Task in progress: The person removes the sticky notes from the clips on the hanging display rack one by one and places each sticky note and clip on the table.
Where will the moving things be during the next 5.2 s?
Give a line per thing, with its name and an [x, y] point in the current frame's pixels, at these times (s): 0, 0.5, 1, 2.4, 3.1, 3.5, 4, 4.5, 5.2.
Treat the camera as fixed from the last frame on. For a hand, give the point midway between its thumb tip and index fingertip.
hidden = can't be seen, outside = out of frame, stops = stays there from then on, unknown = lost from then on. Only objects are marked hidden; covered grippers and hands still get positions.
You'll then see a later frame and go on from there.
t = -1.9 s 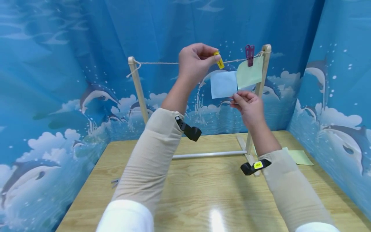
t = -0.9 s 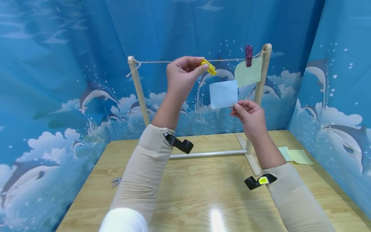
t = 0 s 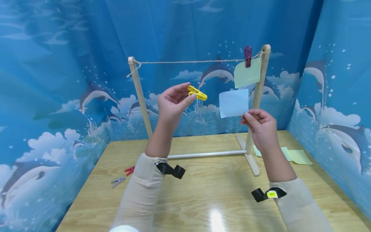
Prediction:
yellow clothespin: [198, 93] [192, 105] [184, 118] [158, 146] [146, 161] [141, 166] [136, 171] [139, 173] [142, 175]
blue sticky note: [234, 103] [236, 110] [242, 117] [266, 136] [277, 148] [278, 153] [276, 158] [272, 164] [270, 168]
left hand: [192, 89] [186, 103] [178, 117] [153, 149] [144, 166] [140, 172] [137, 177] [139, 179] [142, 179]
right hand: [246, 113] [248, 119] [255, 126] [278, 147] [288, 160] [290, 165] [287, 168] [283, 171] [283, 172]

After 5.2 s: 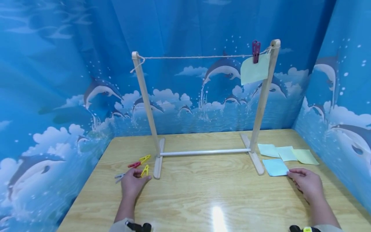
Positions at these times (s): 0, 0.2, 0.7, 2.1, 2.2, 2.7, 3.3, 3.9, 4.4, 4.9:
left hand: [145, 175] [145, 174] [146, 168] [154, 153] [155, 151] [166, 140] [184, 124] [203, 110] [220, 92] [239, 76]
right hand: [288, 171] [289, 172] [292, 168] [286, 147] [286, 146] [282, 137] [275, 125] [267, 114] [261, 103] [255, 94]

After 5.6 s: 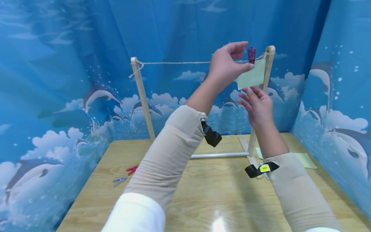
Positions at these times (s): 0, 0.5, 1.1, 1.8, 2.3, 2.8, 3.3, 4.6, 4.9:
purple clothespin: [252, 56] [252, 56] [252, 57] [248, 60] [243, 58] [226, 73] [211, 87] [182, 120] [177, 127]
light green sticky note: [251, 75] [252, 74] [251, 77] [252, 80] [256, 86] [256, 96] [259, 106] [271, 127] [273, 130]
left hand: [251, 52] [252, 53] [257, 58] [249, 54] [238, 53] [222, 70] [205, 82] [177, 117] [171, 124]
right hand: [248, 86] [248, 82] [246, 84] [249, 89] [253, 96] [256, 106] [259, 115] [272, 136] [276, 138]

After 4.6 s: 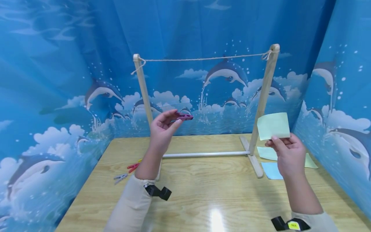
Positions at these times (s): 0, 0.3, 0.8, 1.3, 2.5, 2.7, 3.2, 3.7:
purple clothespin: [184, 118] [178, 125] [168, 134] [160, 144] [137, 167] [134, 169] [133, 175] [134, 177]
light green sticky note: [274, 126] [275, 129] [278, 134] [286, 145] [301, 166] [303, 167] [299, 171] [297, 176]
left hand: [179, 115] [172, 122] [162, 131] [154, 143] [132, 169] [129, 173] [129, 179] [129, 181]
right hand: [274, 135] [278, 137] [284, 141] [290, 151] [309, 175] [311, 176] [309, 179] [312, 182]

